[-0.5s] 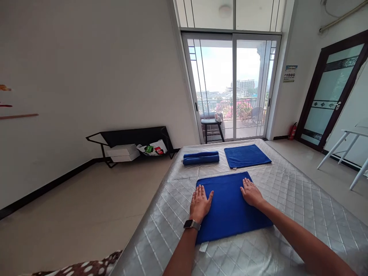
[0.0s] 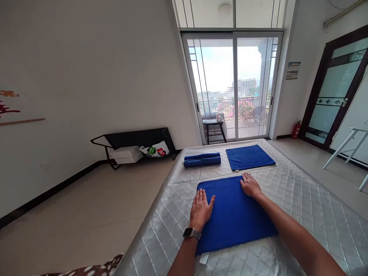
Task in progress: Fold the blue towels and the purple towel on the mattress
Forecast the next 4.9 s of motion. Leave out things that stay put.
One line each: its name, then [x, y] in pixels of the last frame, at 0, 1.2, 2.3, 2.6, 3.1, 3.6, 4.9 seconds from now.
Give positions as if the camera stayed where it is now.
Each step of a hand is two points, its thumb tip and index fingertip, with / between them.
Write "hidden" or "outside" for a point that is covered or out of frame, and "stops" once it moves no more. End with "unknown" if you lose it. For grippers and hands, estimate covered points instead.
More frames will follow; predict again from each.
left hand: [213, 197]/[202, 190] [206, 187]/[198, 180] [208, 204]/[199, 196] [208, 205]/[199, 195] [219, 202]/[212, 192] [235, 211]/[229, 198] [211, 216]/[204, 204]
right hand: [240, 179]/[242, 173] [239, 180]/[242, 173] [241, 179]/[242, 171] [245, 195]/[247, 185] [246, 201]/[248, 189] [246, 201]/[248, 189] [248, 212]/[249, 198]

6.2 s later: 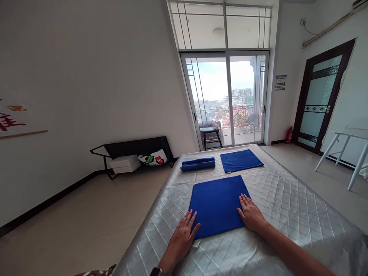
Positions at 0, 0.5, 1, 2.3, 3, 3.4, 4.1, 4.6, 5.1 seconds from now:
blue towel: [219, 204] [220, 203] [221, 205] [251, 225] [252, 202] [264, 198] [238, 135] [240, 159] [240, 158]
left hand: [197, 223]/[196, 212] [191, 242]/[194, 237] [191, 240]/[194, 236] [190, 246]/[191, 246] [203, 197]/[203, 197] [205, 192]/[204, 191] [218, 135]/[218, 135] [226, 170]/[227, 171] [225, 177]/[228, 175]
right hand: [237, 206]/[238, 196] [257, 223]/[252, 223] [258, 212]/[255, 216] [297, 186]/[289, 182] [308, 172]/[298, 167] [320, 173]/[311, 166] [258, 123]/[259, 126] [262, 162]/[259, 163] [263, 166]/[261, 167]

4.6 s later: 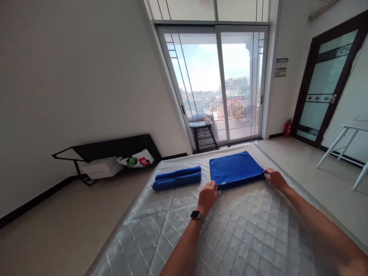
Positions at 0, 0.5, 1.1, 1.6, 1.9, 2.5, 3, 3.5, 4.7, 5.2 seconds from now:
blue towel: [177, 182] [177, 182] [177, 182] [172, 202] [177, 263] [209, 255] [208, 260] outside outside outside
left hand: [216, 187]/[218, 188] [215, 199]/[219, 195] [185, 263]/[193, 249] [161, 258]/[173, 255] [167, 252]/[173, 235] [170, 263]/[176, 245] [164, 274]/[173, 256] outside [162, 257]/[170, 239] [113, 256]/[126, 241]
right hand: [265, 173]/[261, 173] [267, 178]/[264, 179] [203, 181]/[200, 173] [198, 209]/[193, 203] [220, 267]/[204, 272] [252, 236]/[240, 220] [253, 230]/[244, 219] outside/[172, 257] outside unknown

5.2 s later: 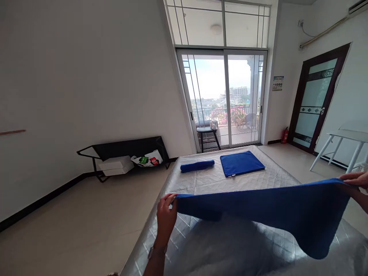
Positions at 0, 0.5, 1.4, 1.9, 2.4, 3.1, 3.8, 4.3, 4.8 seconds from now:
blue towel: [267, 209] [234, 229] [224, 201] [227, 217] [228, 223] stops
left hand: [176, 197]/[178, 195] [126, 215]/[135, 208] [157, 241]/[162, 233] unknown
right hand: [339, 184]/[347, 185] [340, 182]/[340, 181] [289, 195]/[289, 196] [299, 213]/[300, 217] [281, 198]/[279, 200] [259, 186]/[259, 180] [219, 205]/[217, 196] [261, 187]/[261, 180] [257, 185]/[257, 177]

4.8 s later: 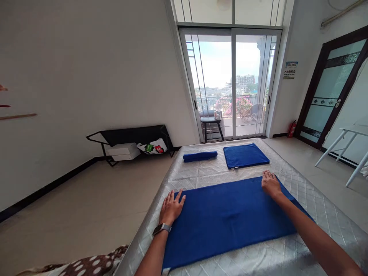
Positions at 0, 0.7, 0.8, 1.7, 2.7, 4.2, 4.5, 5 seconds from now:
left hand: [183, 197]/[180, 189] [183, 197]/[180, 188] [183, 197]/[180, 189] [183, 197]/[180, 189] [227, 223]/[227, 209] [184, 198]/[183, 190] stops
right hand: [261, 179]/[260, 171] [265, 182]/[266, 175] [271, 181]/[272, 175] [250, 192]/[251, 183] [223, 214]/[224, 200] [268, 179]/[269, 173] [268, 179]/[271, 173] [229, 187]/[229, 179]

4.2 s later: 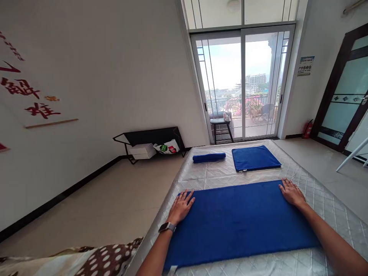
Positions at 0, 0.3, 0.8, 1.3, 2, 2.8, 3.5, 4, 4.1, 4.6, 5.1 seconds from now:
left hand: [192, 199]/[192, 190] [192, 198]/[191, 190] [193, 198]/[192, 189] [193, 198]/[191, 189] [193, 198]/[191, 189] [192, 198]/[191, 189] [192, 198]/[192, 189] [190, 201]/[190, 191] [191, 200]/[191, 190] [188, 201]/[190, 193] [277, 219]/[273, 213]
right hand: [279, 185]/[280, 178] [279, 185]/[282, 178] [236, 190]/[237, 182] [276, 186]/[277, 179] [243, 205]/[242, 193] [275, 203]/[271, 190] [301, 214]/[298, 203] [285, 178]/[284, 179] stops

